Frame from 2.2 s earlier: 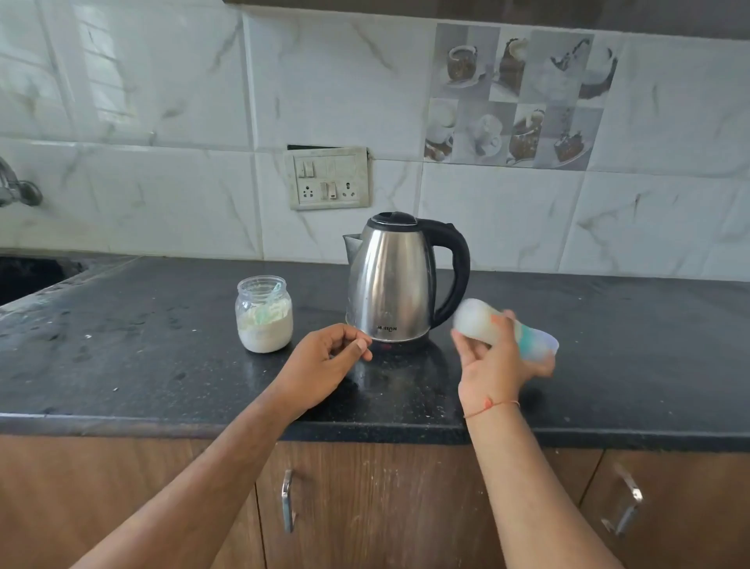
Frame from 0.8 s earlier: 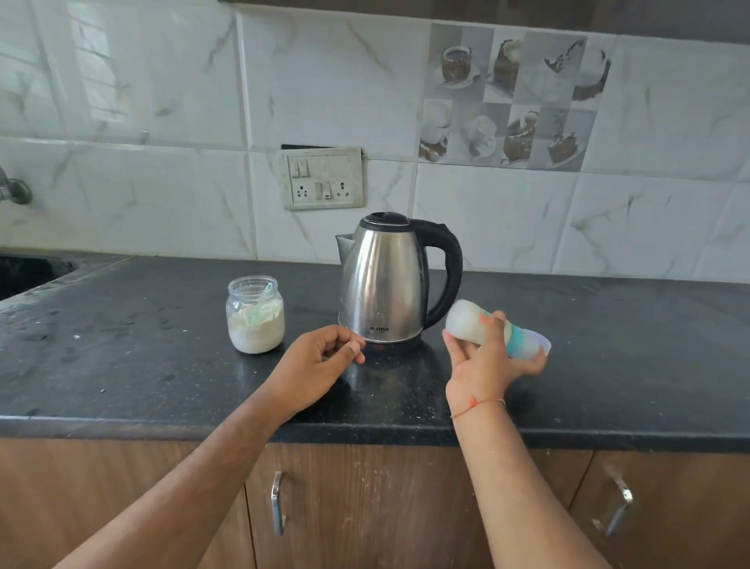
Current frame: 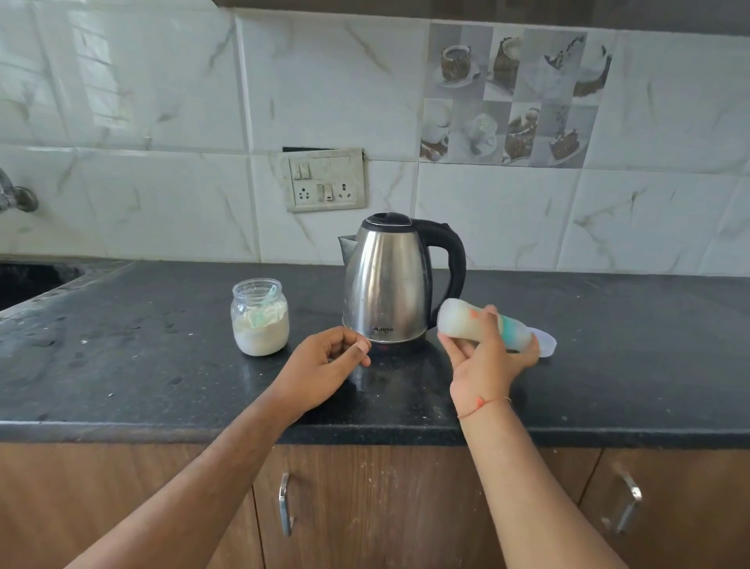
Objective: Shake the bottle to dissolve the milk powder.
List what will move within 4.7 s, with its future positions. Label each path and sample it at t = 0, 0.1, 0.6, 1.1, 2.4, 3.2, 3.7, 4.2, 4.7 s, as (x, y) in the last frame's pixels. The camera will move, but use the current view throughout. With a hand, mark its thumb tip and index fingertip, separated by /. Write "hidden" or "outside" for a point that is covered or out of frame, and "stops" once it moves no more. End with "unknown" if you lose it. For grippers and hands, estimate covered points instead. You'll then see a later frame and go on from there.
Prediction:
baby bottle with blue collar: (484, 325) (440, 327) (483, 327) (482, 325) (385, 337) (391, 330) (390, 330) (430, 321) (414, 333)
left hand: (365, 340)/(369, 351) (364, 341)/(369, 351) (360, 332)/(367, 349) (362, 334)/(368, 349) (387, 365)/(377, 348) (389, 381)/(377, 343) (362, 339)/(378, 356) (362, 335)/(368, 321) (362, 335)/(365, 320)
right hand: (473, 307)/(508, 312) (438, 310)/(469, 298) (474, 304)/(506, 311) (471, 306)/(499, 313) (392, 317)/(406, 297) (381, 342)/(407, 307) (382, 340)/(410, 292) (420, 314)/(461, 292) (409, 327)/(446, 293)

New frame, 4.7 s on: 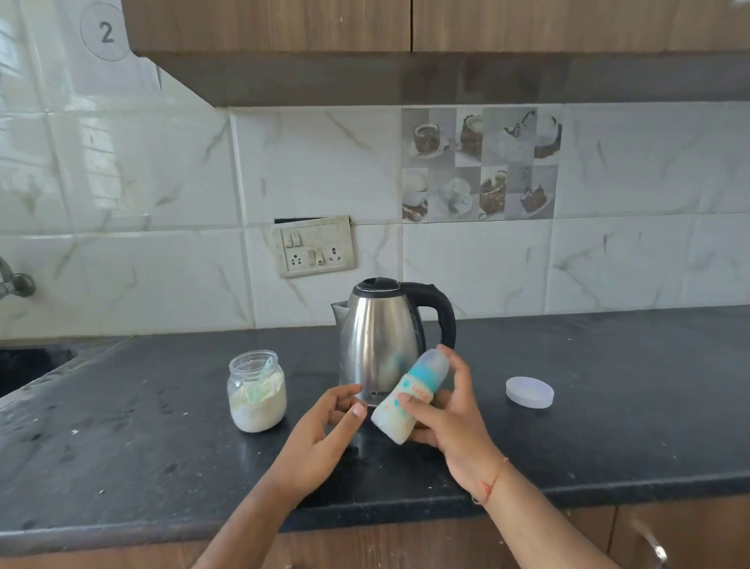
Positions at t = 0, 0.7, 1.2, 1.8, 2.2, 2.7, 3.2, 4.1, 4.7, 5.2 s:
baby bottle with blue collar: (411, 395) (478, 383) (449, 377) (478, 379) (409, 403) (449, 381) (467, 380) (405, 403) (400, 401) (374, 385)
left hand: (360, 404)/(362, 386) (360, 405)/(361, 386) (361, 403)/(362, 385) (362, 404)/(362, 385) (366, 399)/(362, 385) (363, 405)/(361, 386) (365, 409)/(363, 389) (366, 411)/(364, 389) (385, 432)/(379, 405) (361, 411)/(371, 421)
right hand: (406, 390)/(439, 352) (455, 367)/(495, 362) (442, 369)/(480, 355) (463, 367)/(490, 363) (426, 374)/(448, 356) (450, 363)/(476, 356) (460, 364)/(491, 359) (423, 371)/(446, 357) (396, 384)/(421, 358) (379, 406)/(390, 361)

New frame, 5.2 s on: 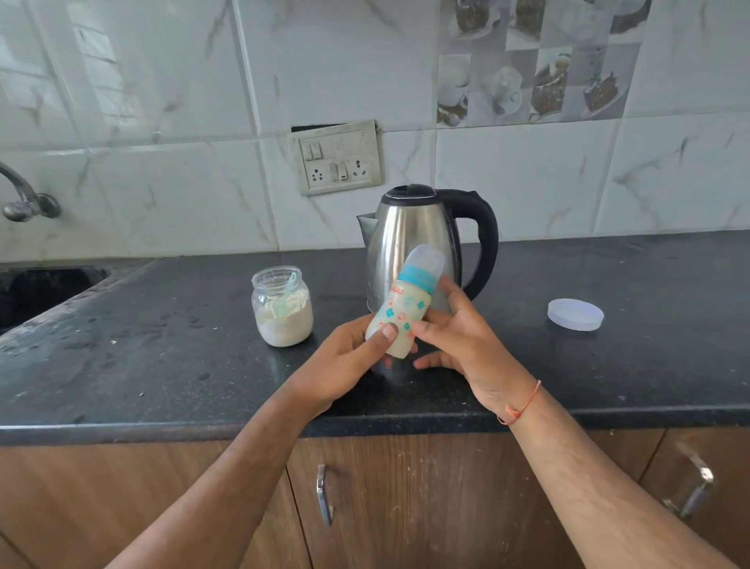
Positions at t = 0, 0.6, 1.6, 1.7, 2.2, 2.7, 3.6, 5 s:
baby bottle with blue collar: (405, 302) (425, 303) (487, 301) (469, 307) (464, 322) (483, 311) (499, 308) (416, 324)
left hand: (391, 328)/(402, 339) (412, 341)/(406, 331) (405, 337)/(391, 295) (405, 337)/(390, 295) (408, 338)/(392, 298) (405, 336)/(390, 295) (420, 354)/(417, 327) (422, 368)/(406, 326)
right hand: (411, 323)/(423, 277) (409, 316)/(427, 278) (480, 280)/(504, 280) (459, 285)/(486, 277) (463, 287)/(483, 282) (479, 278)/(502, 277) (469, 286)/(496, 275) (431, 331)/(436, 284)

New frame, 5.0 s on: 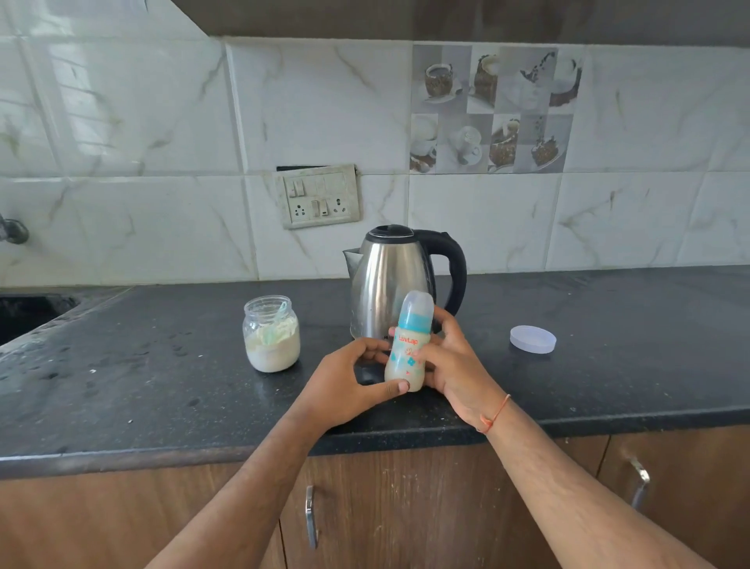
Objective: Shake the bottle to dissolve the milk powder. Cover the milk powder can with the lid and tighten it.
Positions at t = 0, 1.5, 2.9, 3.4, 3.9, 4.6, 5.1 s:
baby bottle with blue collar: (409, 343) (498, 320) stops
glass jar of milk powder: (271, 336) (271, 336) (283, 337) (377, 360) (393, 355) stops
pale lavender jar lid: (532, 339) hidden (536, 334) (485, 354) (431, 311) (390, 328) (388, 325)
left hand: (404, 387)/(389, 350) (395, 386)/(386, 345) (321, 343)/(282, 332) (418, 385)/(378, 347) (429, 393)/(395, 341) (427, 392)/(389, 337) (425, 390)/(385, 339)
right hand: (412, 354)/(415, 311) (487, 342)/(499, 316) (517, 336)/(549, 314) (474, 372)/(485, 315) (426, 339)/(425, 272) (394, 343)/(365, 316) (366, 339)/(393, 324)

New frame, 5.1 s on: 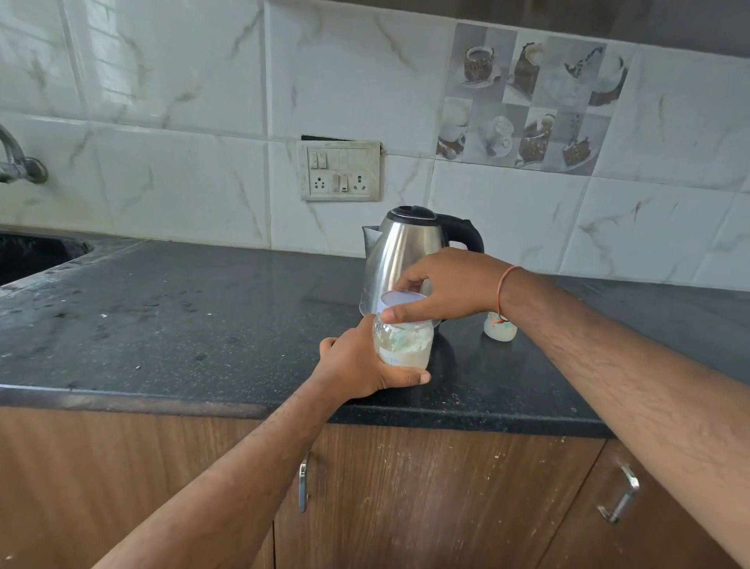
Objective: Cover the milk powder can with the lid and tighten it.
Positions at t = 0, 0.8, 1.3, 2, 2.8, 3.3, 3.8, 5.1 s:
baby bottle with blue collar: (500, 325) (500, 325) (500, 325) (500, 325) (500, 325) (500, 325) (500, 325) (505, 302)
glass jar of milk powder: (403, 338) (403, 338) (402, 338) (403, 339) (403, 339) (399, 339) (389, 339) (303, 291)
pale lavender jar lid: (403, 304) (405, 308) (406, 308) (405, 310) (405, 308) (398, 304) (389, 308) (302, 265)
left hand: (430, 373)/(395, 320) (431, 374)/(397, 322) (432, 375)/(397, 322) (433, 375)/(398, 322) (433, 375)/(399, 320) (425, 372)/(396, 325) (416, 371)/(367, 325) (324, 313)/(285, 295)
right hand: (381, 315)/(406, 305) (403, 270)/(416, 291) (405, 271)/(414, 291) (399, 282)/(390, 289) (389, 301)/(383, 278) (377, 310)/(392, 305) (422, 317)/(430, 301) (491, 323)/(514, 308)

